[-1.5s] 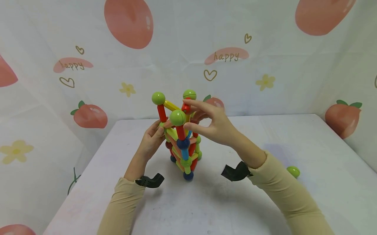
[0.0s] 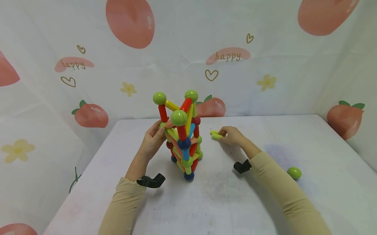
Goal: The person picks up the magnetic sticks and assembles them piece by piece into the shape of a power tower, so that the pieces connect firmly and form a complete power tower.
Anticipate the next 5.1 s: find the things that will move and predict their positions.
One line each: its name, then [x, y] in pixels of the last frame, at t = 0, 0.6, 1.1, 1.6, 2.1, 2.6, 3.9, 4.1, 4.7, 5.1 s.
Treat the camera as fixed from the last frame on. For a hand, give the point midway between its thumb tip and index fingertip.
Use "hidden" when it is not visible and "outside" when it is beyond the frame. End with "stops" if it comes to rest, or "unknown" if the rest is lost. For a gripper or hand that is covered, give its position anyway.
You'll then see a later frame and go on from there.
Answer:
magnetic stick tower: [182, 139] [182, 139] [182, 139] [182, 139] [182, 139] [182, 139] [203, 137] [205, 137] [206, 137] [211, 137]
short green magnetic stick: [217, 137] [196, 81] [176, 86] [174, 94] [216, 102] stops
short green magnetic stick: [214, 133] [214, 133] [214, 133] [214, 133] [214, 133] [216, 133] [208, 102] [208, 106] [207, 111] [212, 113]
left hand: [164, 123] [164, 123] [164, 123] [164, 123] [164, 123] [164, 123] [186, 138] [190, 139] [187, 127] [194, 131]
right hand: [219, 136] [198, 84] [179, 86] [175, 92] [196, 91] [217, 130] [213, 105] [212, 110] [211, 115] [216, 116]

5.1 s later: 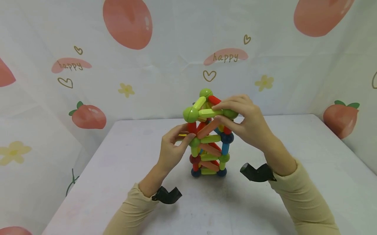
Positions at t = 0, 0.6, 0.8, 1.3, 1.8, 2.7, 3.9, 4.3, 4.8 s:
magnetic stick tower: [210, 137] [221, 137] stops
short green magnetic stick: [210, 113] [226, 112] stops
long green magnetic stick: hidden [174, 139] [174, 139] [174, 139] [177, 141] [202, 76] [230, 77] stops
left hand: [192, 131] [205, 132] [202, 131] [175, 133] [171, 143] [202, 84] [186, 108] [176, 133] [178, 133]
right hand: [214, 117] [246, 108] stops

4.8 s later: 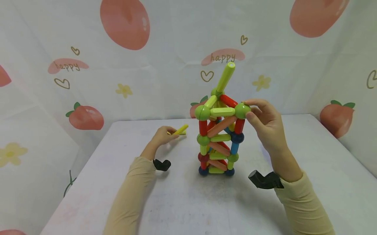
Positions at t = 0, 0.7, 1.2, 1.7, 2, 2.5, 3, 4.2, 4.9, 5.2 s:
long yellow magnetic stick: [180, 131] [200, 83] [212, 84] [215, 86] stops
long green magnetic stick: [182, 133] [182, 133] [182, 133] [182, 133] [182, 133] [176, 133] [174, 91] [227, 101] [234, 100] [231, 98]
left hand: [176, 134] [198, 93] [208, 97] [184, 105] [174, 121] [170, 134] [171, 97] [226, 104] [231, 102] [220, 99]
right hand: [245, 108] [245, 108] [245, 108] [245, 108] [246, 108] [245, 109] [245, 109] [246, 108] [244, 108] [236, 106]

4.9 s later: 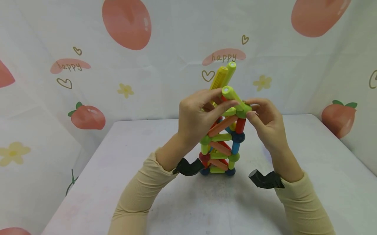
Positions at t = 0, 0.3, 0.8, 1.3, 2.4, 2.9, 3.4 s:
long green magnetic stick: [234, 99] [232, 97] [237, 84] stops
green magnetic ball: hidden hidden hidden hidden [288, 170] [270, 94] [242, 47]
left hand: [232, 102] [221, 98] [207, 106] stops
right hand: [245, 107] [237, 105] [240, 102] [247, 101] [284, 167] [270, 93] [248, 41]

